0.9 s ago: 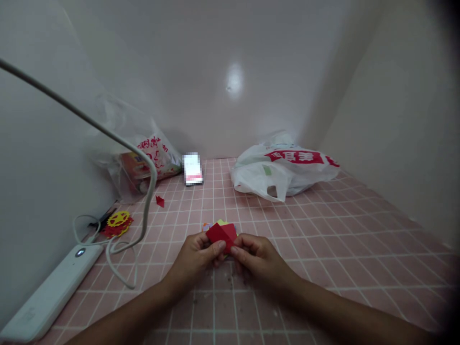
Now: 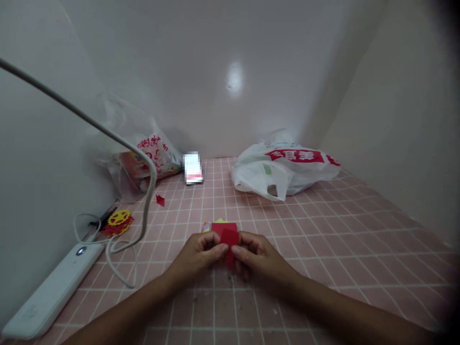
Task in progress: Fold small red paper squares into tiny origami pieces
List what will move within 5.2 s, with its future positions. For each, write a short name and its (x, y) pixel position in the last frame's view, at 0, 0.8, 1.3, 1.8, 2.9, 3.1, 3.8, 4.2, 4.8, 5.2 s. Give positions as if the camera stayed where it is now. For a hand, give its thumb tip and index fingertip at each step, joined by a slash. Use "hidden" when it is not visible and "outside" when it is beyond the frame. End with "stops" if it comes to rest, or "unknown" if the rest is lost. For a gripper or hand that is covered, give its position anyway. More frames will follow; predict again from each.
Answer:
small red origami paper: (230, 244) (228, 257) (231, 248) (231, 249) (233, 256) (233, 255) (234, 256) (235, 257) (232, 255) (234, 248)
left hand: (230, 245)/(220, 256) (234, 253)/(226, 256) (230, 246)/(225, 238) (225, 240)/(225, 240) (223, 241)/(220, 241) (224, 242)/(220, 238) (219, 244)/(220, 242) (225, 239)/(219, 241) (224, 243)/(222, 238) (224, 237)/(226, 242)
right hand: (229, 247)/(232, 254) (234, 251)/(233, 251) (232, 246)/(236, 243) (230, 245)/(229, 256) (233, 246)/(232, 242) (232, 247)/(232, 243) (234, 246)/(232, 247) (235, 247)/(236, 249) (228, 247)/(232, 251) (233, 239)/(236, 248)

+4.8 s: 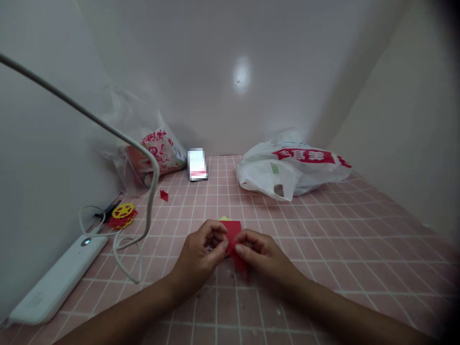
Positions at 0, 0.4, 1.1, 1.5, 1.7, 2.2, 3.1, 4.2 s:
left hand: (229, 242)/(227, 236) (229, 235)/(230, 240) (231, 238)/(231, 241) (230, 237)/(233, 243) (232, 240)/(233, 245) (231, 243)/(228, 246) stops
right hand: (234, 246)/(237, 250) (239, 238)/(241, 247) (235, 249)/(234, 247) (237, 239)/(239, 247) (238, 240)/(239, 249) (236, 241)/(236, 251) (235, 248)/(234, 243) (238, 255)/(232, 258)

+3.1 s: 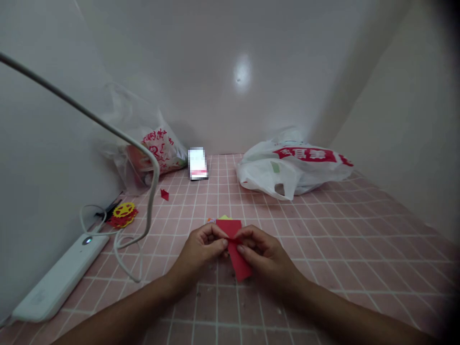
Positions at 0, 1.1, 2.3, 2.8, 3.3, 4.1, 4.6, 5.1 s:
small red origami paper: (238, 256) (236, 260) (236, 260) (234, 255) (238, 268) (232, 254) stops
left hand: (231, 242)/(226, 241) (232, 240)/(228, 242) (229, 237)/(227, 228) (234, 248)/(227, 255) (239, 262)/(232, 265) (232, 244)/(223, 250) stops
right hand: (235, 247)/(234, 242) (238, 254)/(232, 256) (234, 249)/(241, 257) (237, 242)/(242, 253) (237, 247)/(243, 255) (235, 246)/(240, 260) (235, 244)/(241, 256) (244, 247)/(235, 246)

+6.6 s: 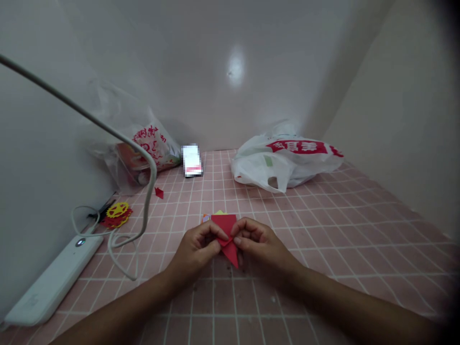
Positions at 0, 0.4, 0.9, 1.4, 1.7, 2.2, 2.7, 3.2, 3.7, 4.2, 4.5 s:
small red origami paper: (228, 246) (228, 247) (228, 240) (226, 242) (228, 240) stops
left hand: (224, 243)/(225, 242) (220, 242)/(225, 243) (219, 232)/(225, 229) (226, 232)/(221, 244) (227, 240)/(223, 246) (227, 242)/(227, 246) (226, 240)/(227, 241) (228, 242)/(229, 239) (227, 241)/(229, 242) (225, 239)/(228, 241) (225, 238)/(226, 241)

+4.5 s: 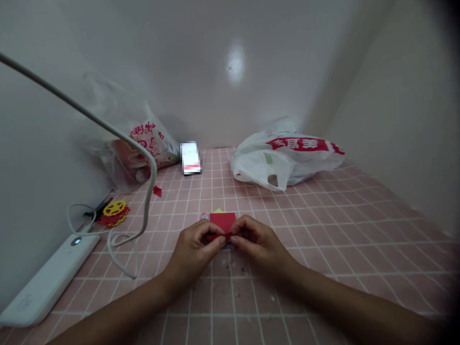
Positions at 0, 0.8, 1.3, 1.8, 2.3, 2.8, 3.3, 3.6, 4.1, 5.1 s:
small red origami paper: (228, 236) (227, 232) (223, 247) (223, 252) (226, 251) (224, 249) (224, 246) (224, 246) (225, 246) (230, 241)
left hand: (223, 237)/(225, 239) (227, 238)/(221, 239) (226, 237)/(223, 240) (224, 232)/(222, 240) (225, 229)/(219, 240) (224, 231)/(217, 242) (227, 233)/(215, 244) (227, 232)/(216, 246) (214, 220)/(219, 243) (229, 246)/(223, 252)
right hand: (231, 238)/(234, 237) (228, 237)/(232, 243) (226, 244)/(232, 252) (225, 246)/(233, 258) (226, 243)/(233, 256) (225, 240)/(233, 255) (228, 232)/(229, 253) (227, 241)/(231, 253) (229, 241)/(233, 252) (230, 234)/(236, 245)

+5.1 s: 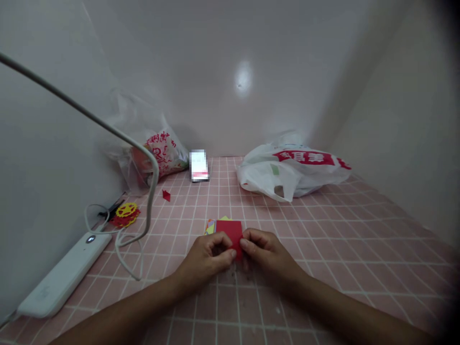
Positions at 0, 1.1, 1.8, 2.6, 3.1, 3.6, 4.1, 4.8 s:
small red origami paper: (238, 248) (234, 241) (237, 245) (234, 240) (234, 239) (234, 238) (232, 236) (238, 237)
left hand: (236, 253)/(230, 258) (233, 242)/(230, 240) (232, 249)/(231, 250) (234, 246)/(228, 247) (231, 242)/(226, 244) (232, 243)/(227, 246) (234, 240)/(225, 223) (239, 245)/(229, 252)

